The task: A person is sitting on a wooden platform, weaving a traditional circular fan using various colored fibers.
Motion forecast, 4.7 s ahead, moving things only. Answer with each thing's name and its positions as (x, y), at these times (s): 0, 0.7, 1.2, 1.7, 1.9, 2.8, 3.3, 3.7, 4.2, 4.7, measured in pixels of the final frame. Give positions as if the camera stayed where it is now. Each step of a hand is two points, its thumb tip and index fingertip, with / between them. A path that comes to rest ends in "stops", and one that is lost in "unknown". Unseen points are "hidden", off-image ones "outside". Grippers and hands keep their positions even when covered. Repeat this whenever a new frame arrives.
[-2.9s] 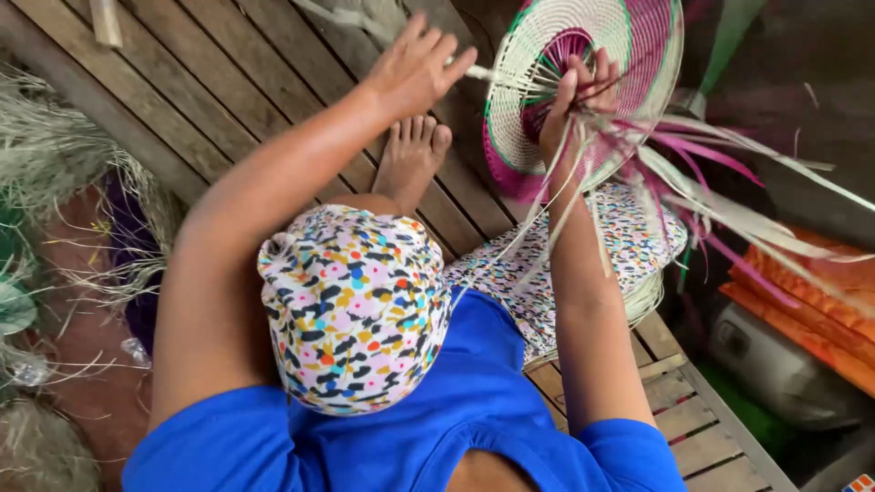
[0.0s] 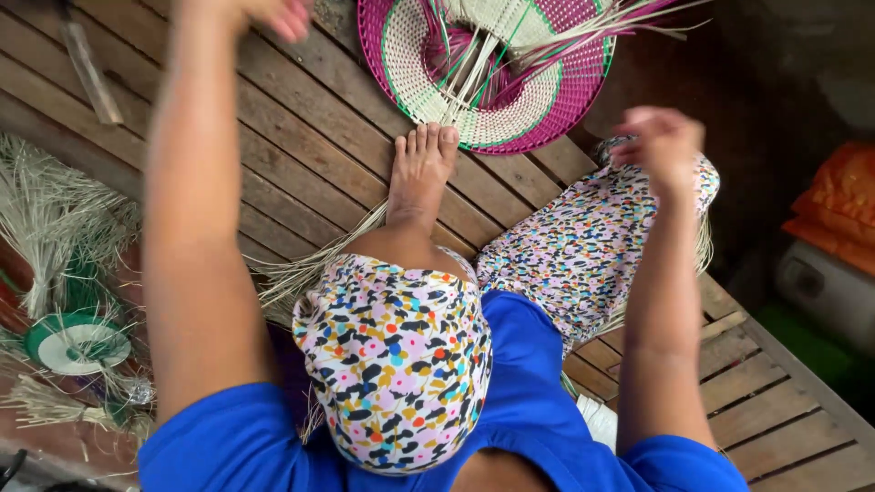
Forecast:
left hand: (292, 31)/(305, 12) (357, 38)/(360, 46) (468, 29)/(462, 44) (492, 15)/(486, 21) (488, 14)/(481, 23) outside/(477, 14) outside/(476, 10) (393, 192)/(398, 197) (393, 137)/(393, 135) (436, 90)/(436, 79)
right hand: (638, 115)/(633, 112) (570, 105)/(568, 96) (501, 71)/(499, 67) (475, 52)/(472, 55) (477, 50)/(470, 49) unknown

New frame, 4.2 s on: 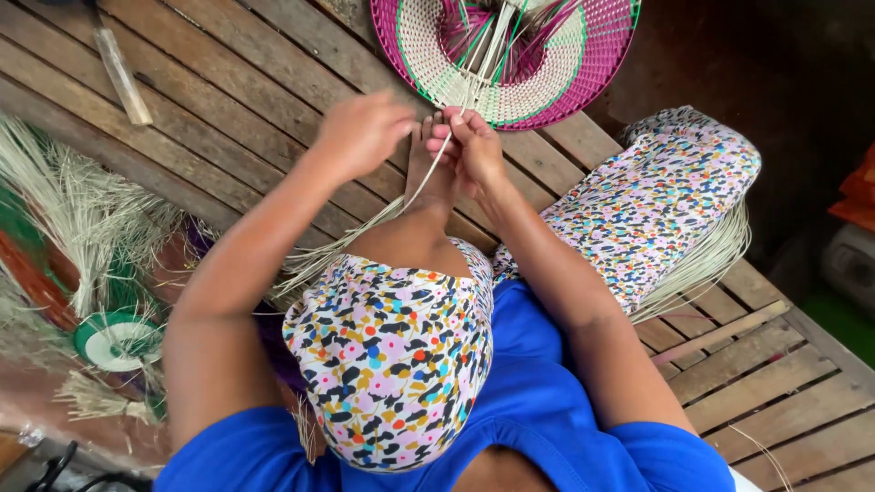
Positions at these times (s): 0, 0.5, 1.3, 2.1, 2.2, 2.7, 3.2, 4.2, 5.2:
round woven fan with magenta, cream and green fibers: (505, 16) (508, 16) (503, 17) (509, 26) (512, 24) (510, 20) (507, 22) (498, 40) (496, 24)
left hand: (406, 133)/(405, 131) (450, 79)/(451, 67) (445, 48)/(446, 36) (420, 137)/(423, 151) (441, 80)/(457, 114) (486, 165)/(475, 168) (448, 114)/(475, 91) (455, 78)/(470, 69) (492, 35)/(492, 38)
right hand: (459, 118)/(450, 114) (462, 132)/(452, 131) (431, 136)/(422, 138) (477, 146)/(471, 120) (489, 179)/(489, 164) (470, 110)/(462, 112) (481, 144)/(473, 113) (549, 267)/(552, 258) (533, 204)/(551, 163)

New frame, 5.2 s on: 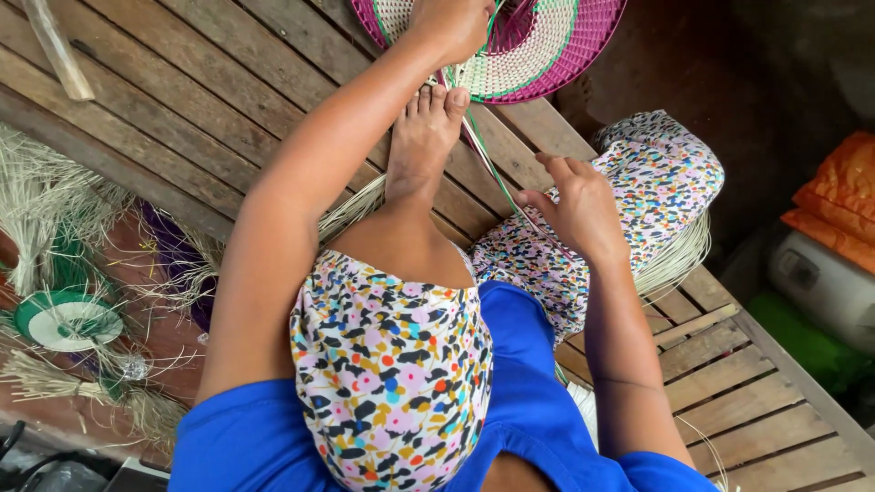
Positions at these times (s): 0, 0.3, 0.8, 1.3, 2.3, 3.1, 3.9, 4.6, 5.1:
round woven fan with magenta, cream and green fibers: (488, 3) outside outside outside outside outside outside stops
left hand: (484, 15)/(483, 18) (483, 19)/(497, 3) (492, 21)/(482, 31) (474, 107)/(474, 111) (465, 40)/(463, 34) (511, 30)/(495, 22) (479, 193)/(482, 142) (470, 89)/(464, 100) (419, 114)/(412, 106)
right hand: (520, 200)/(541, 159) (498, 202)/(513, 166) (506, 187)/(523, 155) (501, 73)/(471, 89) (477, 76)/(467, 81) (477, 78)/(473, 77) (502, 75)/(486, 86) (497, 129)/(493, 130) (486, 9)/outside

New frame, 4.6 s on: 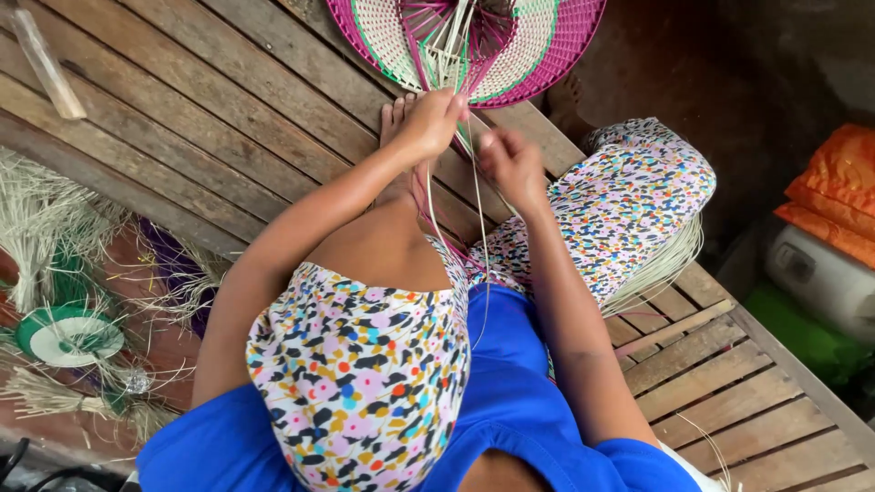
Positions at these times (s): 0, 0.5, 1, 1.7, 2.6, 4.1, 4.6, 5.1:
left hand: (459, 99)/(453, 111) (409, 127)/(401, 119) (395, 115)/(386, 115) (384, 129)/(381, 124) (402, 20)/outside unknown
right hand: (487, 140)/(483, 140) (472, 20)/outside outside (422, 141)/(442, 62) (496, 73)/(520, 52) outside (489, 65)/(541, 35) (539, 18)/(538, 21)

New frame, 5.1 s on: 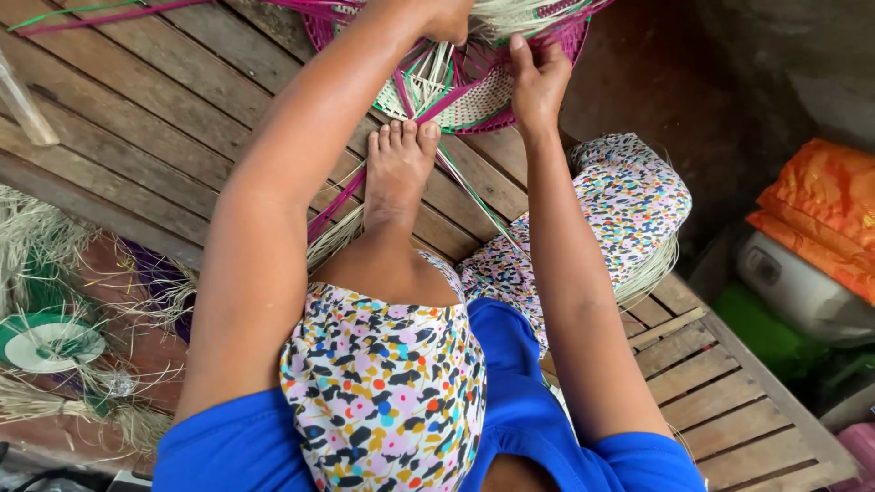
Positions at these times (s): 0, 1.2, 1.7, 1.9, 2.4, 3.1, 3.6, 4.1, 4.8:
round woven fan with magenta, cream and green fibers: (448, 30) (456, 26) (449, 31) (444, 33) (440, 35) (427, 32) (431, 28) (446, 10) (441, 27)
right hand: (516, 40)/(516, 42) (630, 82)/(619, 82) (716, 128)/(709, 126) (763, 150)/(756, 148) (757, 134)/(790, 142) (541, 91)/(552, 77) (561, 117)/(565, 119) (742, 208)/(778, 196) (448, 25)/(462, 15)

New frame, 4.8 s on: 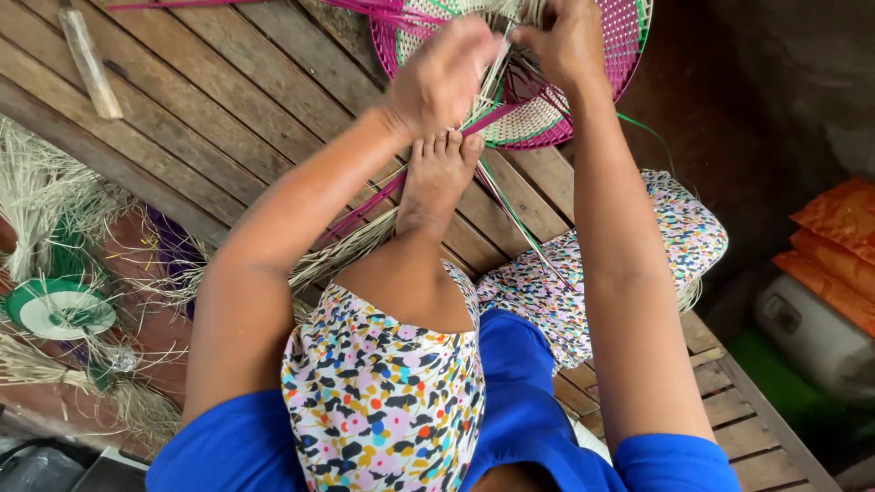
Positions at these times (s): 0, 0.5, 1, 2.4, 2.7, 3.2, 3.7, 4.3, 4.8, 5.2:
round woven fan with magenta, cream and green fibers: (511, 38) (517, 36) (534, 31) (529, 15) (522, 13) (522, 18) (521, 11) (530, 11) (537, 14) (532, 1)

